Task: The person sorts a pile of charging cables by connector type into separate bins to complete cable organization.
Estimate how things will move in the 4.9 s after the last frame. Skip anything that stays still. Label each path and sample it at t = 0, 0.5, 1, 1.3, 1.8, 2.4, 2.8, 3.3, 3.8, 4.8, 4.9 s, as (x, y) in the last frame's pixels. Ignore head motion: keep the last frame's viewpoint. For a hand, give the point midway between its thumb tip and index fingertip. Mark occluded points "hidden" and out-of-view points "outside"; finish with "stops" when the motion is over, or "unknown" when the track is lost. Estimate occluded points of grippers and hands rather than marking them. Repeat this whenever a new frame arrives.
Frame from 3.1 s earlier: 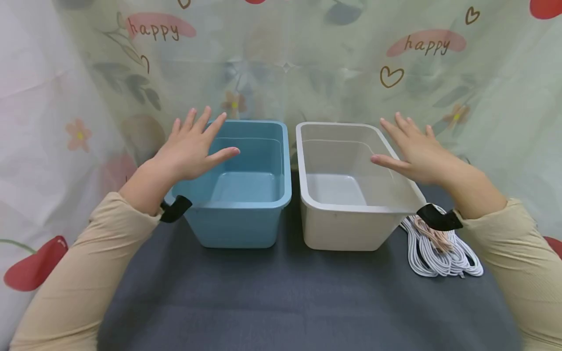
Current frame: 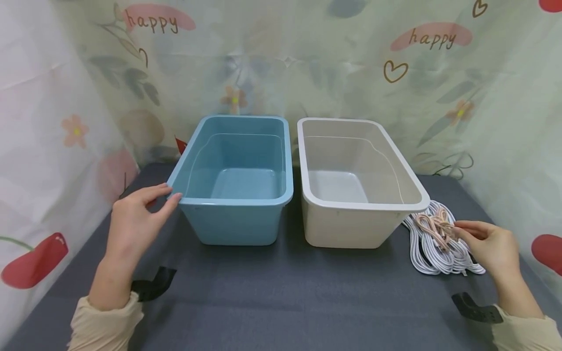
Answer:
twisted pink charging cable: (436, 224) (440, 221) (450, 204) (456, 185) (439, 149) (383, 121) (343, 108) (299, 100) (275, 104) (262, 121) (260, 122)
right hand: (446, 225) (455, 216) (461, 199) (471, 181) (459, 148) (407, 120) (369, 101) (321, 89) (290, 91) (271, 108) (270, 110)

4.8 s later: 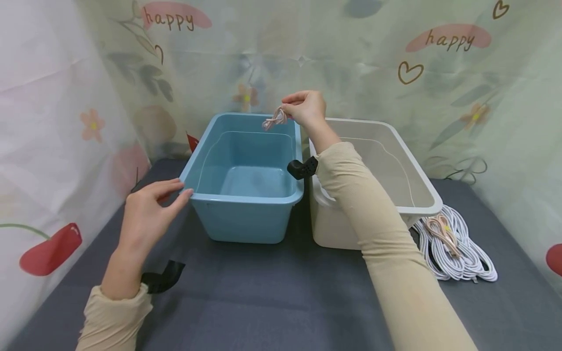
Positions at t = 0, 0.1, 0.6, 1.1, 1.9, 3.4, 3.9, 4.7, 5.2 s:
twisted pink charging cable: (276, 119) (275, 119) (267, 167) stops
right hand: (283, 107) (282, 109) (282, 119) (286, 112) (334, 119) (451, 198) (440, 225) (446, 242) (448, 240)

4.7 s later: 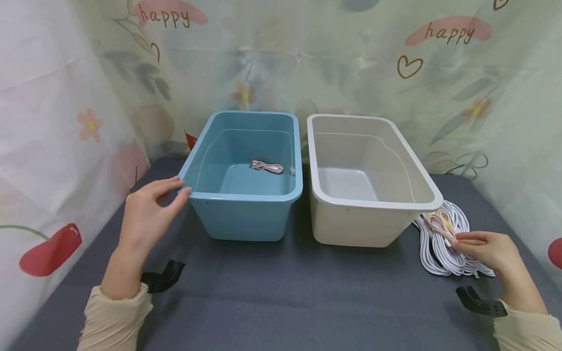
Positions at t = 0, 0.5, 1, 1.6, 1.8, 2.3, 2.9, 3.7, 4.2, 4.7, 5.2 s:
looped pink charging cable: (442, 228) (444, 225) (453, 207) (467, 176) (468, 167) (448, 146) (403, 122) (332, 109) (301, 105) (283, 110) (275, 109)

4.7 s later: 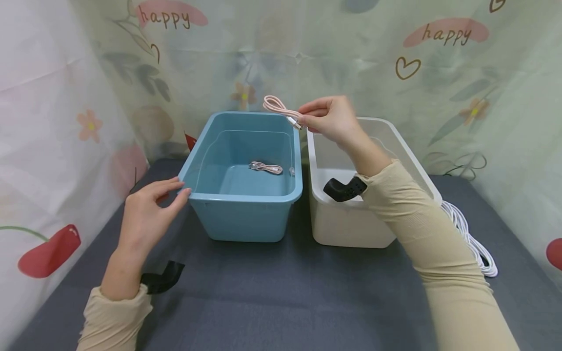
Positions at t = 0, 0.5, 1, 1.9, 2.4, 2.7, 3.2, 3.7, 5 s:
looped pink charging cable: (282, 110) (275, 109) (266, 112) (264, 121) (268, 142) (273, 181) stops
right hand: (298, 119) (286, 118) (277, 119) (273, 126) (273, 128) (271, 129) (273, 123) (286, 126) (389, 159)

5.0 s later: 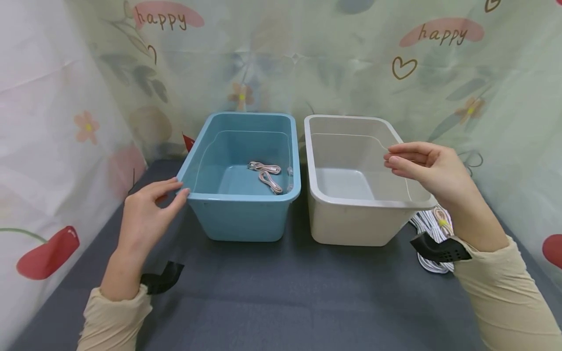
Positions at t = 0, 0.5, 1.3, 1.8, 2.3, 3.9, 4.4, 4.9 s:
pink charging cable with yellow tie: (443, 223) (443, 223) (443, 223) (443, 223) (442, 222) (453, 181) (445, 158) (422, 136)
right hand: (384, 159) (436, 174) unknown

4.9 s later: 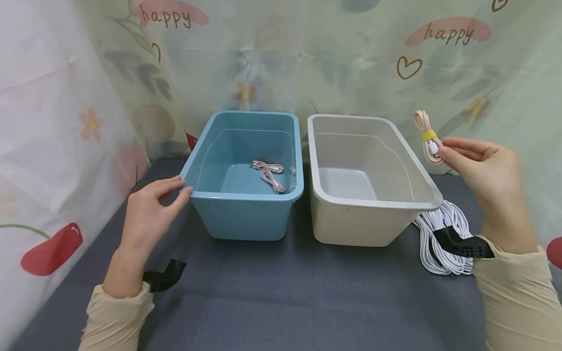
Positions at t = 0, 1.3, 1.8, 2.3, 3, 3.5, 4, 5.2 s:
pink charging cable with yellow tie: (429, 137) (319, 109) (298, 107) (274, 108) (258, 116) (249, 123) (249, 124) (253, 177)
right hand: (432, 148) (329, 117) (307, 114) (283, 113) (266, 120) (258, 126) (257, 128) (261, 125)

